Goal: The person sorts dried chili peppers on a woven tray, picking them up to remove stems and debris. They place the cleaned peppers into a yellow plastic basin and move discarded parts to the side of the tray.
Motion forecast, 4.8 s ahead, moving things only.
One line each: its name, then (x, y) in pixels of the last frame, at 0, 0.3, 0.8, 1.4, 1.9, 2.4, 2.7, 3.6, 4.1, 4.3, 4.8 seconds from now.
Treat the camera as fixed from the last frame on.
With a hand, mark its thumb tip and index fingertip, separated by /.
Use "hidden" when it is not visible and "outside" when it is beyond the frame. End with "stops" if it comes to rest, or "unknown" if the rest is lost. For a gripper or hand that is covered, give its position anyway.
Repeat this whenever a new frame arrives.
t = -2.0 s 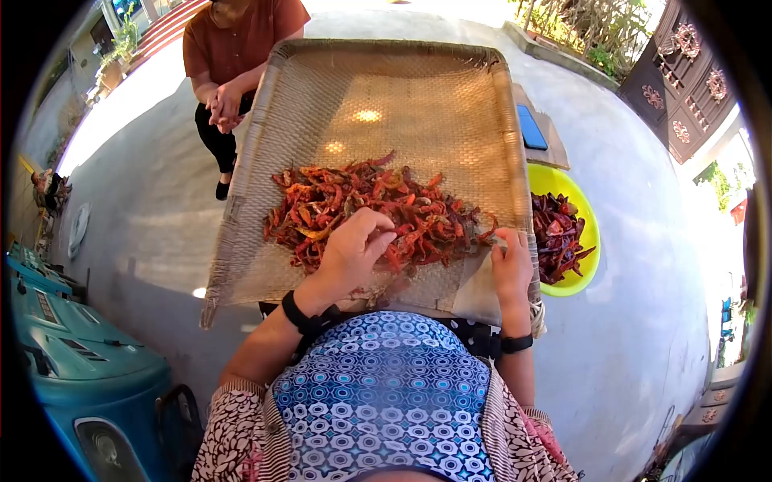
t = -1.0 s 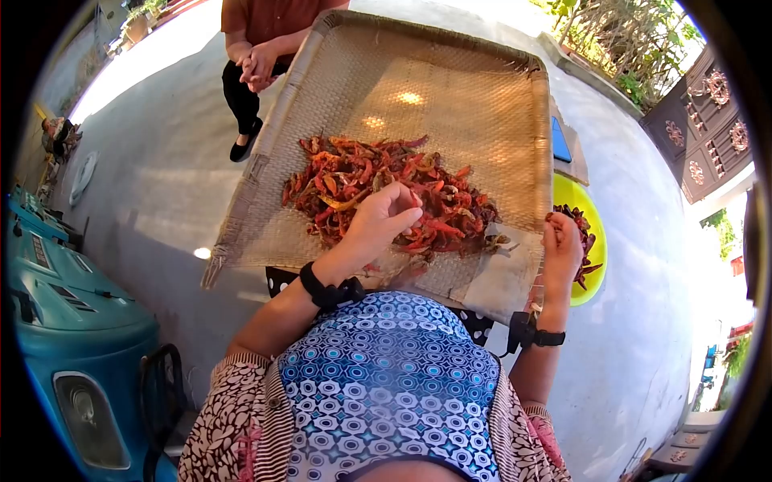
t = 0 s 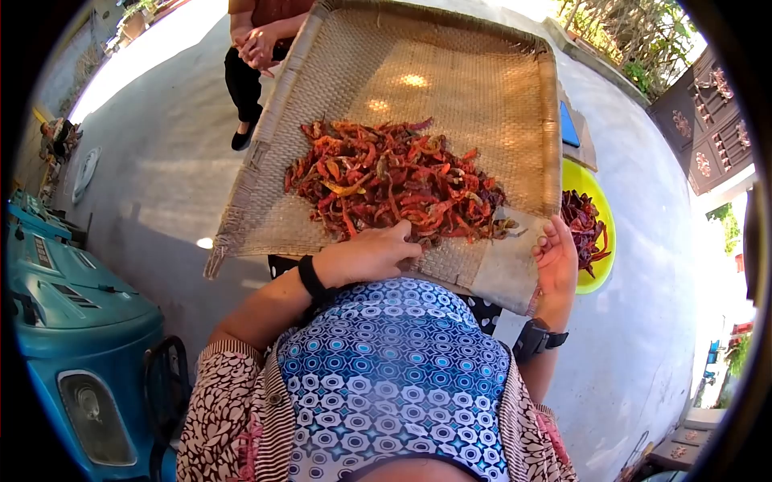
reddish brown chili pepper: hidden hidden (419, 232) (427, 221) (575, 194) hidden hidden hidden hidden hidden hidden
pale shriveled chili pepper: hidden hidden hidden hidden (430, 206) (447, 227) hidden hidden hidden hidden hidden
orange-brown chili pepper: hidden hidden hidden hidden hidden hidden hidden (460, 205) (586, 197) hidden hidden
left hand: (399, 267)/(413, 262) (406, 254)/(411, 249) (403, 231)/(404, 226) (416, 202)/(413, 202) (420, 202)/(429, 194) (435, 227)/(445, 217) (432, 235)/(443, 223) (444, 216)/(444, 219) (426, 223)/(425, 208) (425, 219)/(424, 208) (422, 213)/(419, 201)
right hand: (567, 226)/(556, 216) (469, 241)/(464, 231) (439, 249)/(442, 236) (439, 241)/(445, 228) (571, 212)/(560, 203) (459, 231)/(460, 228) (559, 217)/(555, 213) (483, 198)/(480, 199) (590, 215)/(580, 206) (539, 214)/(532, 206) (446, 220)/(446, 202)

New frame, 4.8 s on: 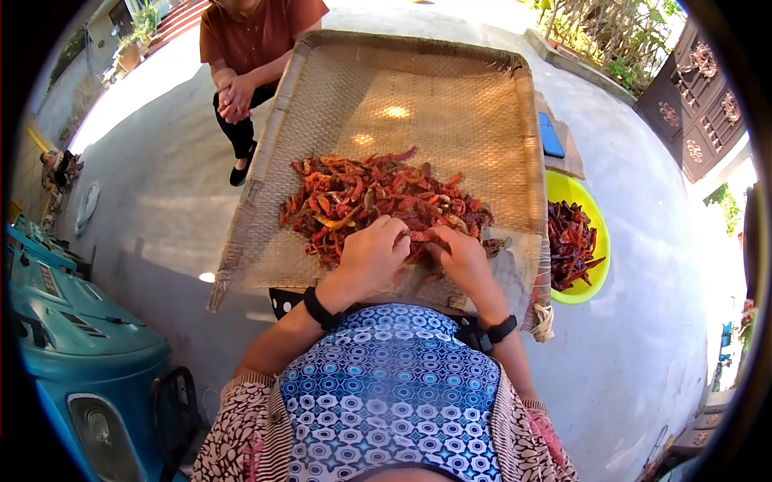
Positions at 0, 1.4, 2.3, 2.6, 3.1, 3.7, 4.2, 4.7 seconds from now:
long curved red chili pepper: (421, 237) (428, 242) (421, 240) (429, 240) (529, 206) hidden hidden hidden
short red chili pepper: hidden hidden hidden hidden hidden hidden (436, 231) (473, 237)
left hand: (408, 241)/(404, 230) (415, 251)/(415, 237) (412, 242)/(408, 229) (408, 245)/(406, 233) (424, 240)/(423, 229) (421, 226)/(415, 221) (423, 231)/(419, 233) (410, 218)/(408, 224)
right hand: (433, 246)/(431, 228) (451, 242)/(442, 248) (434, 252)/(436, 242) (446, 248)/(442, 254) (542, 224)/(525, 222) (469, 234)/(464, 228) (447, 237)/(447, 231) (489, 237)/(483, 238)

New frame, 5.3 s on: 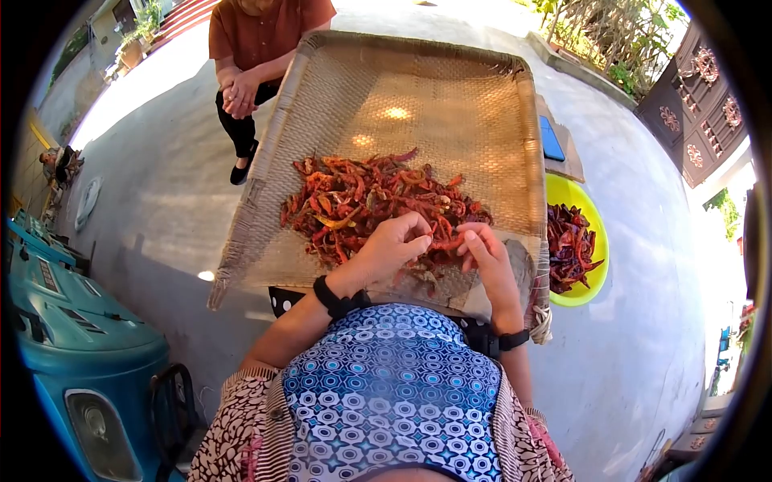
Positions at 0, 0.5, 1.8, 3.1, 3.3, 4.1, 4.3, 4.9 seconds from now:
dark dried chili pepper: hidden (429, 277) (435, 246) hidden hidden hidden hidden hidden
thin curled chili pepper: hidden hidden hidden (482, 272) (482, 272) (580, 254) hidden hidden
slender dark red chili pepper: hidden hidden hidden hidden hidden (457, 274) (460, 274) (564, 248)
left hand: (430, 240)/(426, 240) (421, 285)/(425, 270) (437, 242)/(442, 234) (436, 291)/(446, 283) (435, 289)/(445, 283) (435, 284)/(445, 278) (439, 283)/(452, 276) (427, 273)/(436, 258)
right hand: (471, 232)/(462, 234) (538, 238)/(537, 231) (434, 256)/(430, 259) (522, 248)/(520, 243) (529, 249)/(528, 245) (579, 251)/(591, 247) (505, 264)/(508, 260) (560, 250)/(566, 243)

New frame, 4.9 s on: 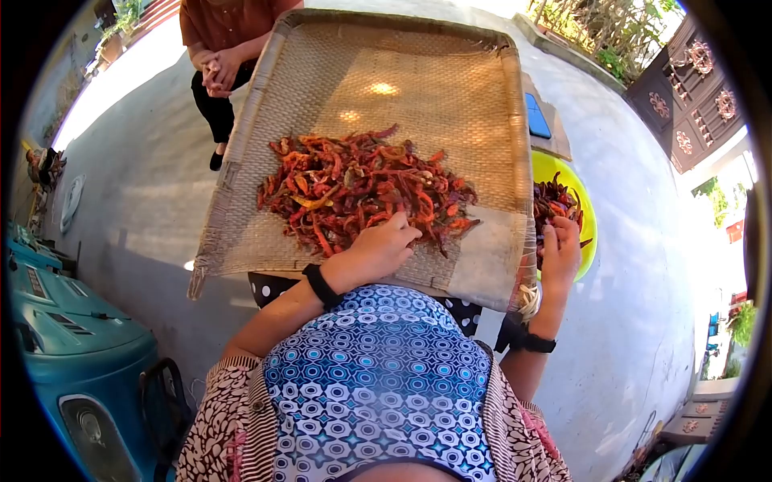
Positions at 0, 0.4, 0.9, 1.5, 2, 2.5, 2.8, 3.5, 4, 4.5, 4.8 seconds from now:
dark red chili pepper: hidden hidden (434, 248) (427, 251) (521, 227) hidden hidden hidden hidden hidden hidden
small red chili pepper: hidden hidden hidden hidden (430, 255) (432, 256) (555, 216) hidden hidden hidden hidden
small orange-red chili pepper: hidden hidden hidden hidden hidden hidden hidden (463, 223) (466, 222) (470, 228) (537, 192)
left hand: (409, 252)/(418, 236) (406, 252)/(413, 234) (419, 245)/(423, 234) (416, 243)/(417, 235) (417, 256)/(422, 251) (420, 257)/(423, 247) (412, 245)/(416, 233) (423, 251)/(427, 247) (411, 246)/(426, 235) (408, 215)/(414, 210) (411, 218)/(413, 214)
right hand: (548, 228)/(554, 221) (451, 251)/(447, 237) (440, 259)/(442, 247) (424, 267)/(432, 253) (526, 234)/(519, 231) (441, 258)/(441, 256) (558, 224)/(553, 217) (466, 246)/(468, 235) (479, 233)/(480, 219) (473, 237)/(478, 225) (544, 210)/(550, 205)

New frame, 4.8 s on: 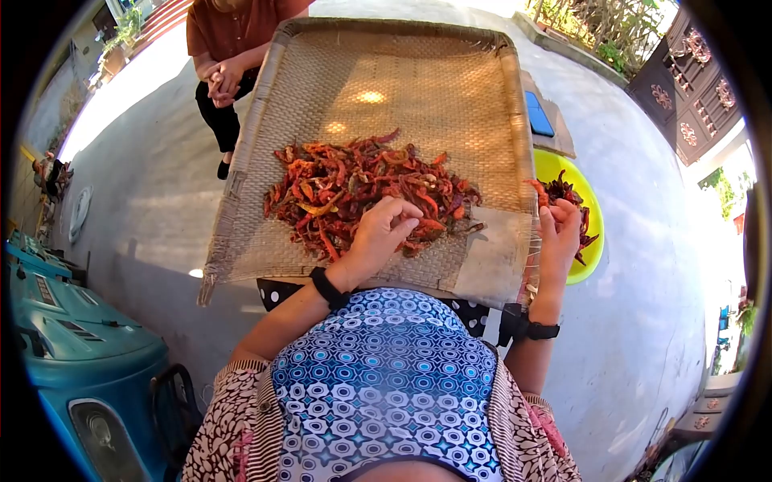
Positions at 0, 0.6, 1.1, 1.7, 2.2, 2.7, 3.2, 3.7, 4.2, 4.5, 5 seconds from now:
orange chili pepper: (431, 224) (520, 198) hidden hidden hidden hidden hidden hidden hidden hidden hidden
dark red chili pepper: hidden hidden (432, 237) (543, 207) hidden hidden hidden hidden hidden hidden hidden
slender red chili pepper: hidden hidden hidden hidden (416, 211) (480, 195) hidden hidden hidden hidden hidden
bright orange-red chili pepper: hidden hidden hidden hidden hidden (428, 199) (431, 198) (423, 220) (522, 183) hidden hidden
left hand: (415, 221)/(416, 217) (406, 235)/(409, 222) (420, 242)/(421, 236) (395, 223)/(402, 207) (398, 204)/(414, 189) (391, 210)/(400, 192) (394, 214)/(400, 196) (406, 210)/(409, 211) (401, 201)/(399, 184) (397, 201)/(395, 199) (400, 209)/(402, 209)
right hand: (547, 209)/(554, 204) (529, 214)/(523, 211) (439, 249)/(437, 246) (553, 212)/(544, 207) (427, 229)/(423, 224) (484, 212)/(477, 215) (436, 207)/(444, 195) (436, 231)/(438, 223) (521, 203)/(517, 198) (471, 222)/(466, 214) (430, 232)/(432, 233)

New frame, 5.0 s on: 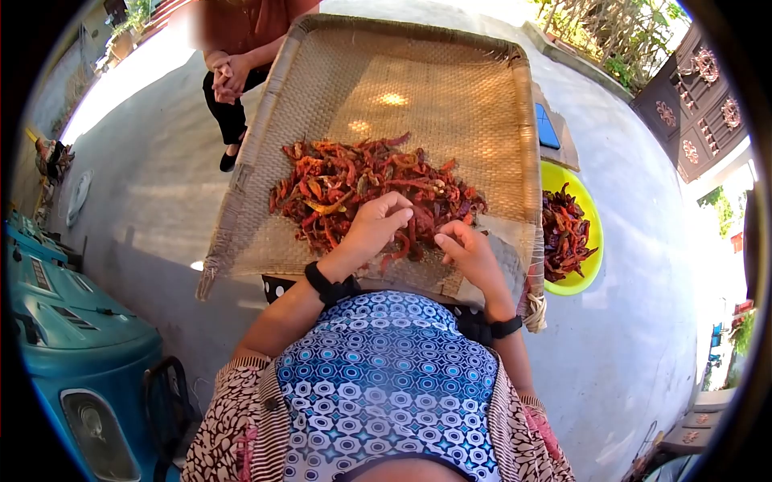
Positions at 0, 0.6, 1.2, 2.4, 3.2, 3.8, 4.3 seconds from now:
left hand: (409, 213)/(411, 213) (409, 213)/(411, 202) (408, 209)/(415, 209) (412, 228)/(416, 217) (419, 234)/(414, 226) (401, 223)/(391, 217) (420, 257)/(419, 251)
right hand: (438, 237)/(439, 238) (469, 226)/(462, 222) (452, 224)/(449, 231) (473, 229)/(465, 239) (431, 247)/(433, 254) (508, 219)/(498, 214) (431, 235)/(425, 245)

